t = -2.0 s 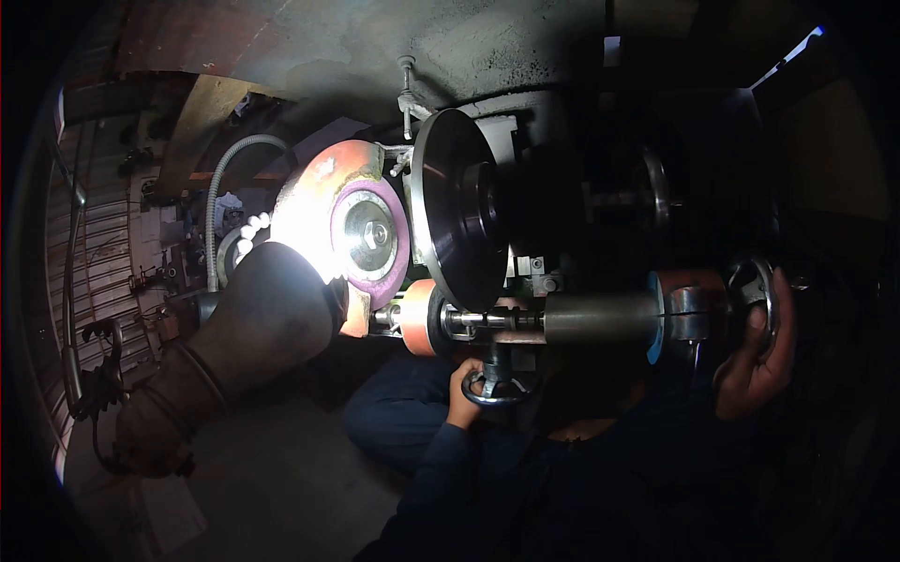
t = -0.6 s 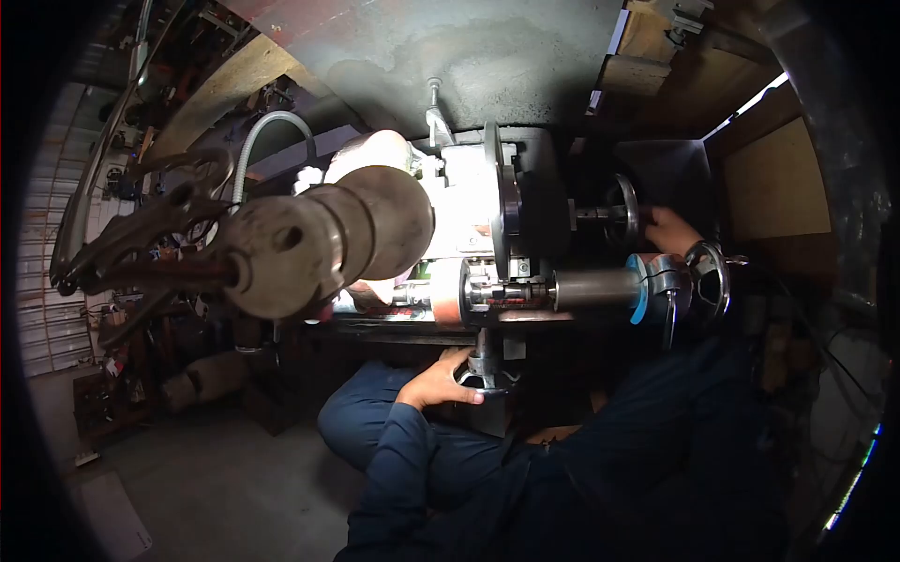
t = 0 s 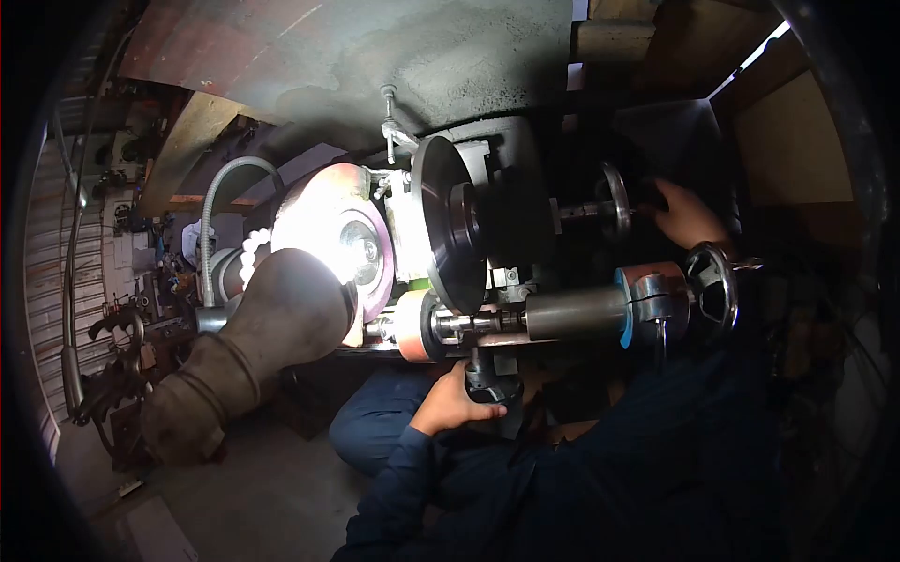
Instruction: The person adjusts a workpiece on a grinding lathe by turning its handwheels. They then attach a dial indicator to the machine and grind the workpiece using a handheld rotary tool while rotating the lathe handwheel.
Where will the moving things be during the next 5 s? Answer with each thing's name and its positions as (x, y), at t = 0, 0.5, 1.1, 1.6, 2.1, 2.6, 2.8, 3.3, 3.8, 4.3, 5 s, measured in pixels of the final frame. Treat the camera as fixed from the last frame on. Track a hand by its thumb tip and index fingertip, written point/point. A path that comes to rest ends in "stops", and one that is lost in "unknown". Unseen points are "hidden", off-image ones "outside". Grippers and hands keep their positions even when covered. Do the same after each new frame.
left hand: (500, 411)/(475, 362) (508, 407)/(471, 359) (514, 404)/(467, 365) (457, 372)/(445, 361) (388, 335)/(401, 317) (399, 333)/(402, 315) (397, 333)/(402, 315) (397, 332)/(403, 315) (451, 386)/(428, 362) (498, 411)/(468, 358) (510, 405)/(465, 358)
right hand: (642, 207)/(646, 179) (640, 210)/(643, 181) (643, 210)/(647, 179) (676, 224)/(677, 194) (755, 298)/(709, 241) (710, 335)/(700, 233) (707, 337)/(700, 234) (704, 338)/(701, 233) (708, 328)/(702, 221) stops

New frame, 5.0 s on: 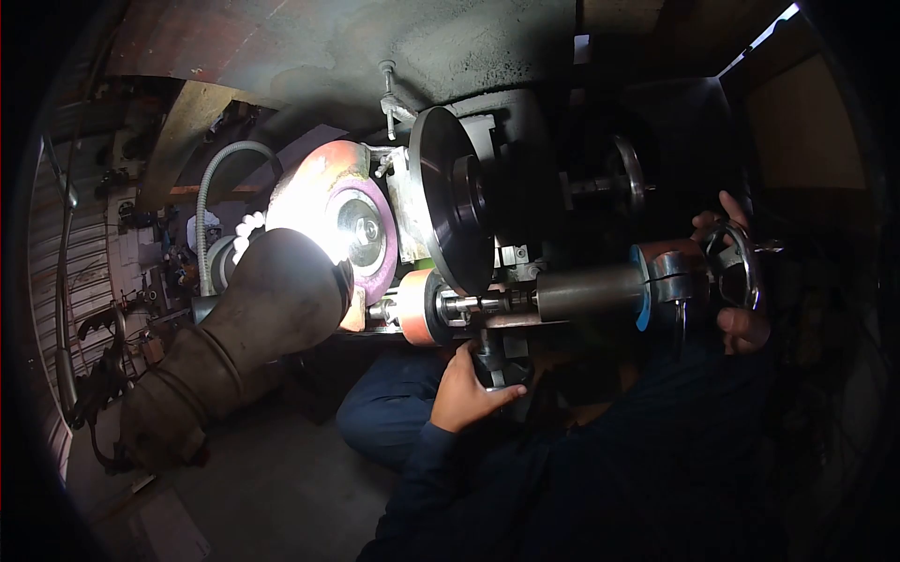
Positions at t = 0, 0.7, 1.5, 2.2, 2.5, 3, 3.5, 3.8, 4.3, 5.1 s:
left hand: (520, 390)/(474, 340) (505, 398)/(484, 342) (443, 350)/(426, 344) (436, 305)/(395, 298) (439, 302)/(395, 299) (428, 309)/(390, 293) (429, 305)/(396, 291) (431, 308)/(394, 291) (426, 311)/(397, 293) (438, 307)/(398, 291)

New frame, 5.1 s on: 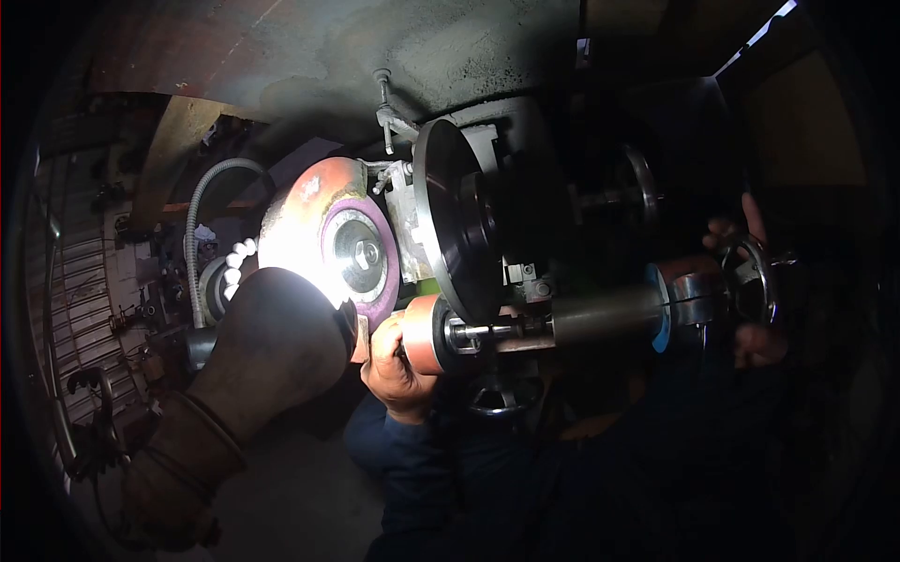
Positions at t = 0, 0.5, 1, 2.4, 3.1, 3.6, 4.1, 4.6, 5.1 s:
left hand: (445, 332)/(402, 318) (405, 349)/(398, 318) (406, 343)/(395, 318) (400, 366)/(382, 323) (396, 345)/(384, 319) (398, 349)/(394, 322) (399, 348)/(401, 322) (407, 367)/(381, 324) (406, 369)/(383, 326)
right hand: (756, 328)/(741, 203) (789, 308)/(744, 211) (749, 334)/(740, 208) (810, 298)/(755, 201) (764, 318)/(739, 207) (754, 327)/(739, 210) stops

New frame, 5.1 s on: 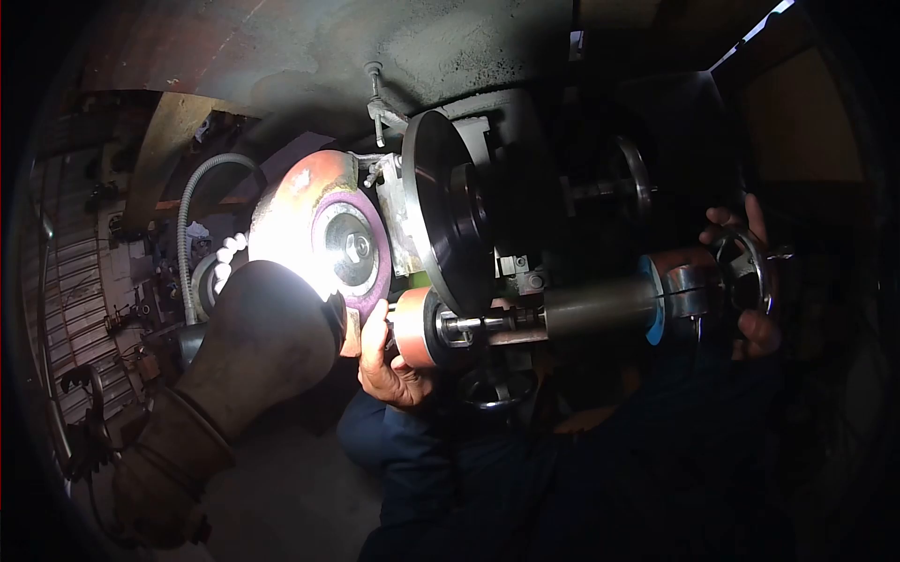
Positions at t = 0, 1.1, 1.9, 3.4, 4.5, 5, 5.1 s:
steel lathe cradle with red tailstocks: (460, 339) (467, 334) (466, 333) (465, 337) (448, 324) stops
left hand: (398, 362)/(374, 320) (486, 383)/(442, 351) (512, 416)/(483, 351) (510, 416)/(478, 358) (410, 442)/(384, 429) (380, 445)/(343, 438) (373, 444)/(345, 440)
right hand: (751, 319)/(738, 197) (762, 305)/(736, 196) (762, 308)/(732, 193) (781, 300)/(733, 197) (820, 270)/(803, 219) (767, 366)/(809, 332) (751, 318)/(788, 254)

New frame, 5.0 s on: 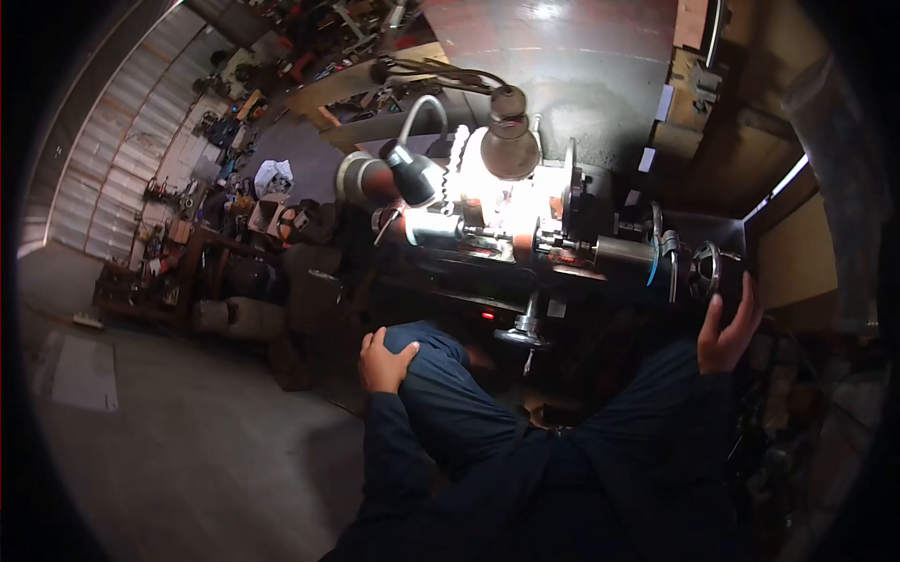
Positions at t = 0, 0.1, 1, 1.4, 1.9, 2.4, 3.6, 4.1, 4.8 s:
orange cylindrical workpiece on steel arbor: (526, 242) (526, 242) (523, 268) (517, 295) stops
steel lathe cradle with red tailstocks: (529, 257) (529, 257) (525, 275) (524, 285) stops
dial indicator with magnetic stand: hidden hidden hidden hidden hidden (765, 482) (795, 437) (587, 383) (533, 429)
left hand: (415, 345)/(383, 329) (412, 339)/(385, 330) (348, 262)/(358, 254) (357, 262)/(365, 258) (502, 309)/(481, 277) (468, 340)/(437, 327) (678, 448)/(703, 414) (582, 434)/(586, 410) (517, 423)/(516, 419)
right hand: (720, 294)/(743, 271) (699, 240)/(715, 214) (661, 281)/(672, 270) (650, 321)/(666, 296) (697, 405)/(727, 397) (709, 418)/(714, 415) (759, 431)/(782, 421) (614, 423)/(640, 391) (523, 445)/(524, 437)

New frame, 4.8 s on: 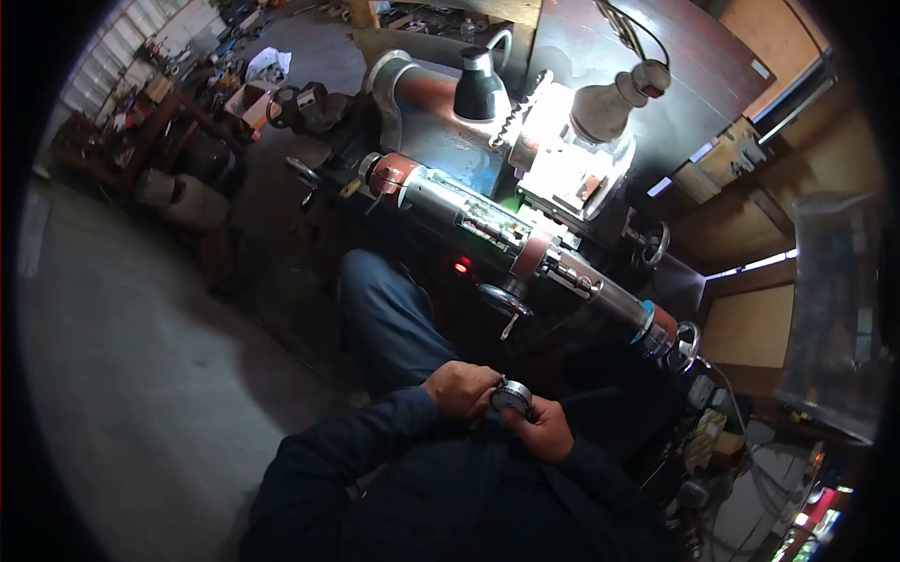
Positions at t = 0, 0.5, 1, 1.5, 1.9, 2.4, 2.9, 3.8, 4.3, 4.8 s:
dial indicator with magnetic stand: (510, 399) (501, 408) (504, 408) (578, 313) (497, 149) (517, 154) (532, 158) (530, 175) (508, 180) (529, 183)
left hand: (495, 389)/(493, 384) (500, 375)/(492, 386) (496, 387)/(494, 387) (489, 328)/(505, 303) (441, 203)/(459, 174) (429, 198)/(460, 188) (439, 198)/(455, 187) (484, 175)/(490, 136) (493, 139)/(470, 137) (507, 154)/(492, 140)
right hand: (504, 414)/(500, 405) (496, 427)/(504, 417) (499, 424)/(503, 413) (561, 327)/(560, 301) (489, 175)/(505, 177) (506, 178)/(520, 172) (519, 176)/(536, 141) (516, 197)/(524, 167) (493, 193)/(509, 158) (512, 191)/(524, 171)

